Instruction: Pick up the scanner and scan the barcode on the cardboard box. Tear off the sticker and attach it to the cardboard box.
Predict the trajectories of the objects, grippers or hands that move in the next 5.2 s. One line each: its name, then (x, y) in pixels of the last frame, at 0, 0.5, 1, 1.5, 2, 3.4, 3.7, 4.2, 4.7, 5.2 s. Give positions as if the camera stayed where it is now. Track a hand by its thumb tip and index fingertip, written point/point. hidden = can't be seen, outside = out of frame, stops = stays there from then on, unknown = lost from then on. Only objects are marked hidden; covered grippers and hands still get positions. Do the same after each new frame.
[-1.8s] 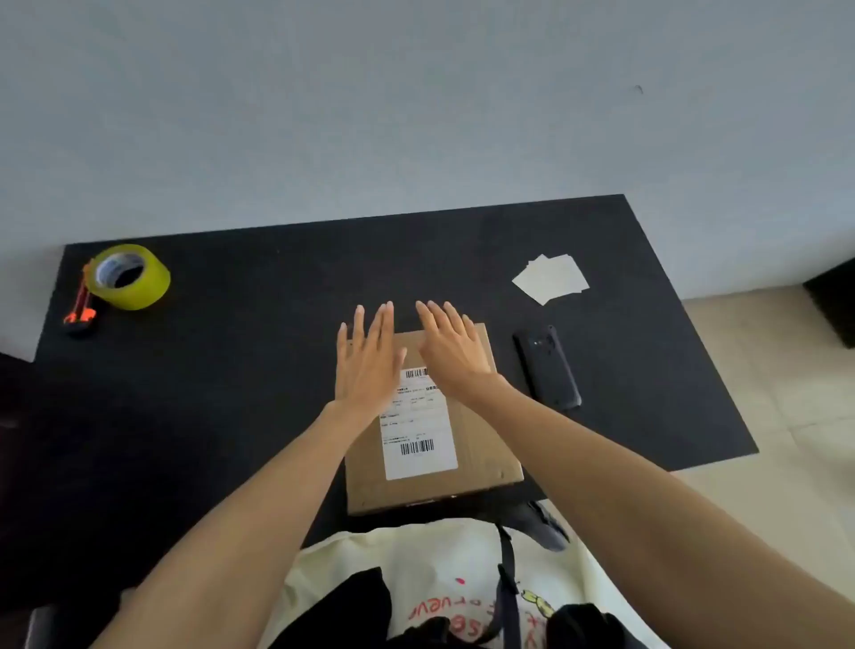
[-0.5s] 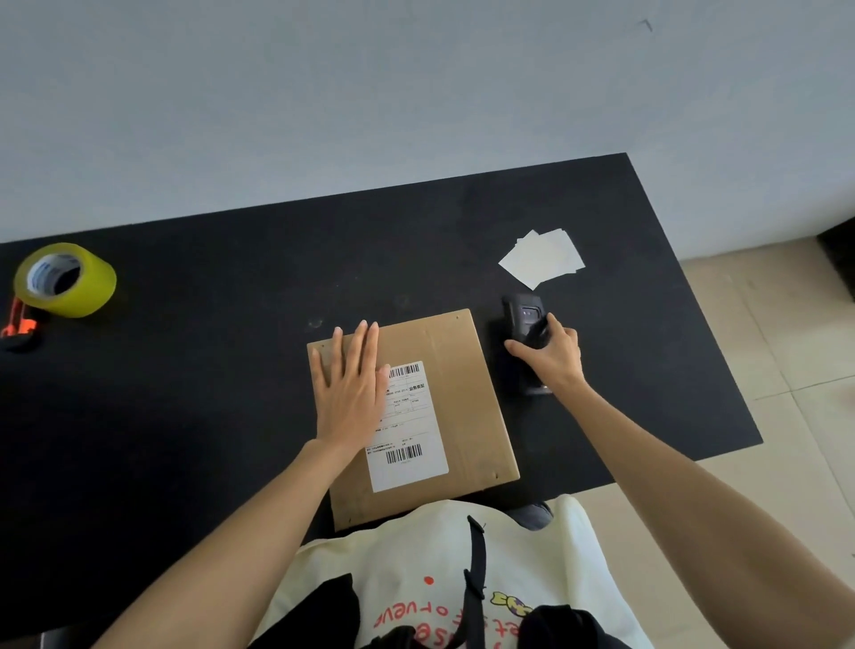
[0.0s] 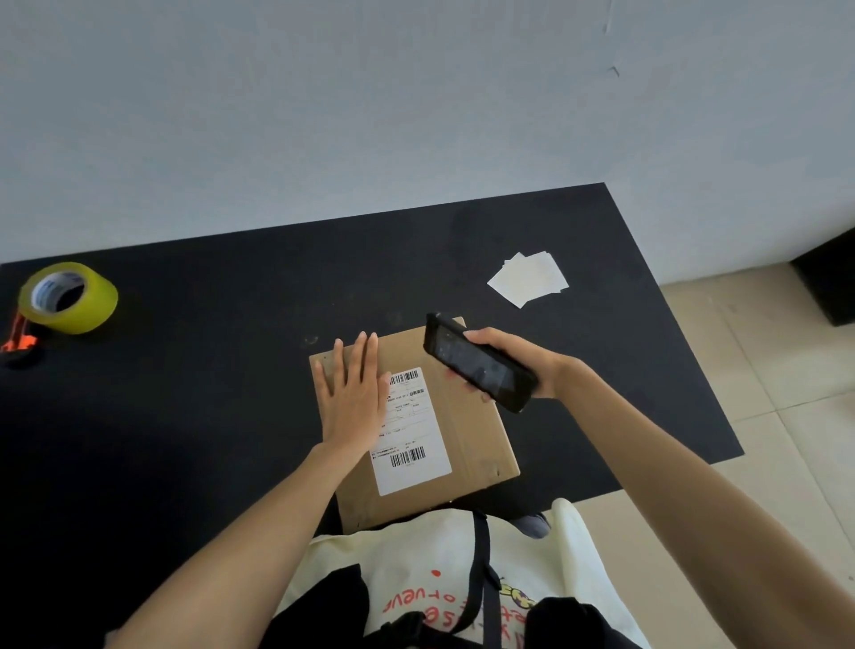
black phone-style scanner: (481, 361) (468, 361) (442, 364) (444, 361) (499, 316) (509, 376) (509, 376) (509, 376) hidden hidden
white sticker with red stamp: (521, 280) (521, 280) (521, 280) (521, 280) (521, 280) (521, 280) (516, 270) (523, 249) (397, 297) (381, 326)
left hand: (385, 374)/(369, 338) (405, 404)/(377, 348) (414, 414)/(371, 347) (415, 414)/(372, 346) (413, 410)/(373, 348) (380, 361)/(375, 338) (383, 359)/(377, 338) (383, 358)/(376, 335) (384, 299)/(418, 306) (373, 323)/(386, 318)
right hand: (463, 339)/(454, 363) (436, 361)/(463, 369) (416, 365)/(447, 357) (418, 361)/(449, 356) (467, 301)/(503, 321) (517, 285)/(541, 261) (513, 288)/(533, 259) (524, 264)/(533, 246) (424, 322)/(416, 317) (422, 318)/(399, 288)

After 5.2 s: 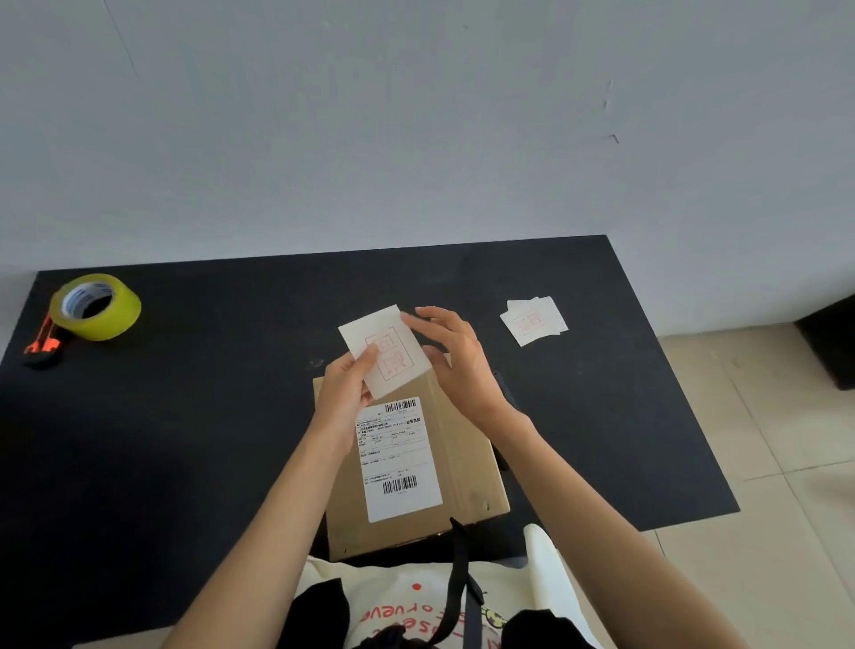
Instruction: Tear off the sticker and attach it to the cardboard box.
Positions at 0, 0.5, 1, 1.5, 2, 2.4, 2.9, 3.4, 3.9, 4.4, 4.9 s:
white sticker with red stamp: (385, 351) (394, 366) (393, 370) (383, 366) (396, 363) (401, 368) (400, 357) (405, 345) (406, 329) (404, 328) (422, 343)
white sticker backing paper: hidden hidden hidden hidden hidden hidden hidden (421, 352) (463, 367) (481, 382) (481, 379)
left hand: (377, 349)/(391, 345) (385, 358)/(398, 360) (385, 359)/(398, 362) (378, 358)/(379, 351) (393, 344)/(394, 351) (398, 350)/(393, 362) (393, 351)/(394, 364) (383, 339)/(387, 350) (367, 317)/(374, 325) (381, 328)/(390, 336) (409, 343)/(411, 347)
right hand: (424, 347)/(405, 318) (430, 325)/(423, 331) (434, 325)/(428, 333) (424, 337)/(420, 344) (416, 346)/(411, 353) (408, 352)/(405, 363) (414, 352)/(409, 363) (441, 356)/(433, 365) (494, 378)/(489, 382) (507, 371)/(492, 388) (440, 303)/(456, 349)

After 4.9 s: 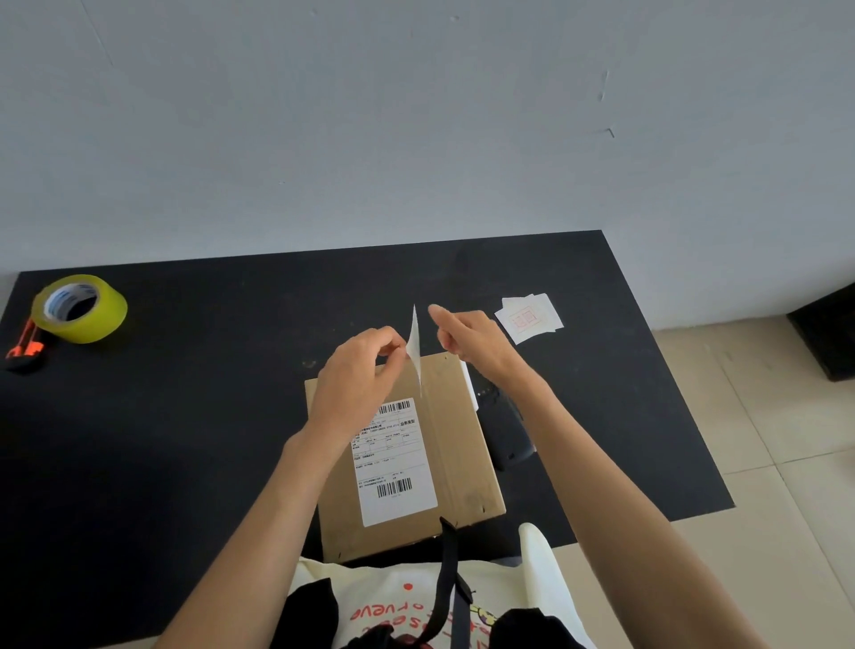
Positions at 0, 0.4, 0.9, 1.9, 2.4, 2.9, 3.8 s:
white sticker with red stamp: (414, 347) (417, 347) (428, 357) (440, 377) stops
left hand: (402, 346)/(404, 349) (421, 352)/(418, 358) (390, 340)/(392, 339) (410, 358)/(405, 361) (406, 358)/(403, 361) (414, 371)/(419, 342) (421, 399)/(406, 355)
right hand: (433, 304)/(450, 351) (431, 339)/(448, 348) (453, 342)/(461, 354) (463, 366)/(468, 367) (461, 366)/(468, 366) (466, 358)/(470, 342) (466, 382)/(465, 363)

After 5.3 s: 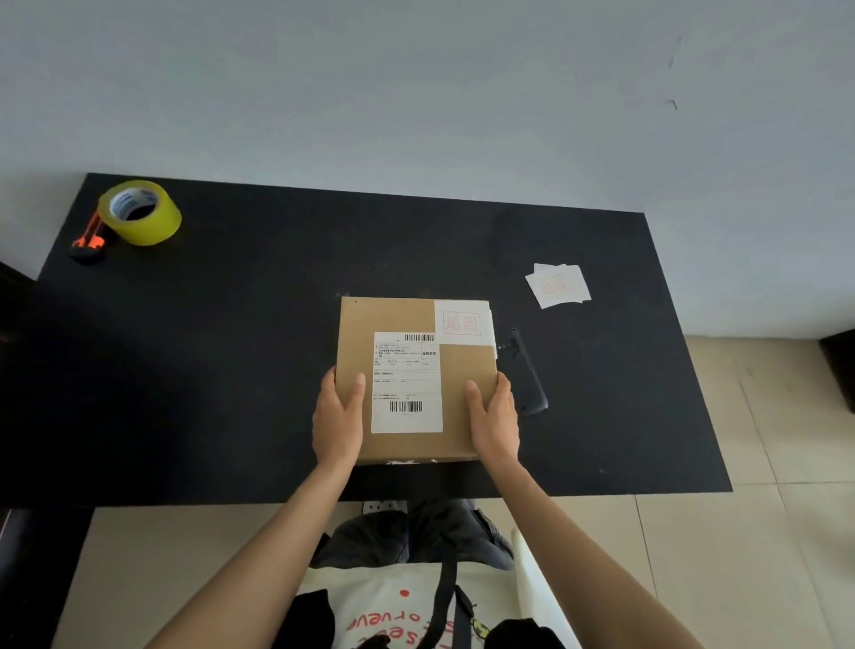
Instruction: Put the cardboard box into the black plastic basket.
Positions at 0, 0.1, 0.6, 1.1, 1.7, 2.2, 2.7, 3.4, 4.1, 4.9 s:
cardboard box with shipping label: (415, 379) (416, 362) (479, 256) (658, 282) outside outside outside outside outside outside
white sticker with red stamp: (464, 322) (468, 303) (563, 180) (793, 226) outside outside outside outside outside outside
left hand: (359, 375)/(336, 368) (357, 359)/(333, 351) (408, 233)/(380, 233) (612, 248)/(564, 230) outside outside outside outside outside outside
right hand: (473, 380)/(498, 370) (480, 363)/(505, 354) (565, 269)/(596, 260) (759, 315)/(780, 316) outside outside outside outside outside outside

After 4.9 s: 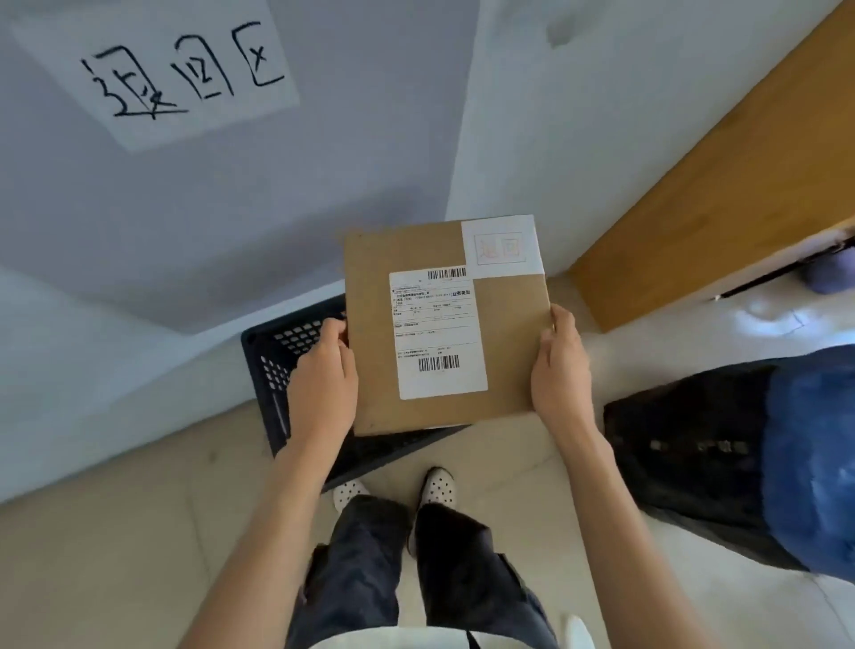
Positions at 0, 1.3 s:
cardboard box with shipping label: (449, 325) (365, 386)
white sticker with red stamp: (501, 246) (384, 345)
left hand: (338, 337)/(344, 329) (335, 419)/(318, 399)
right hand: (554, 332)/(553, 306) (416, 395)/(414, 368)

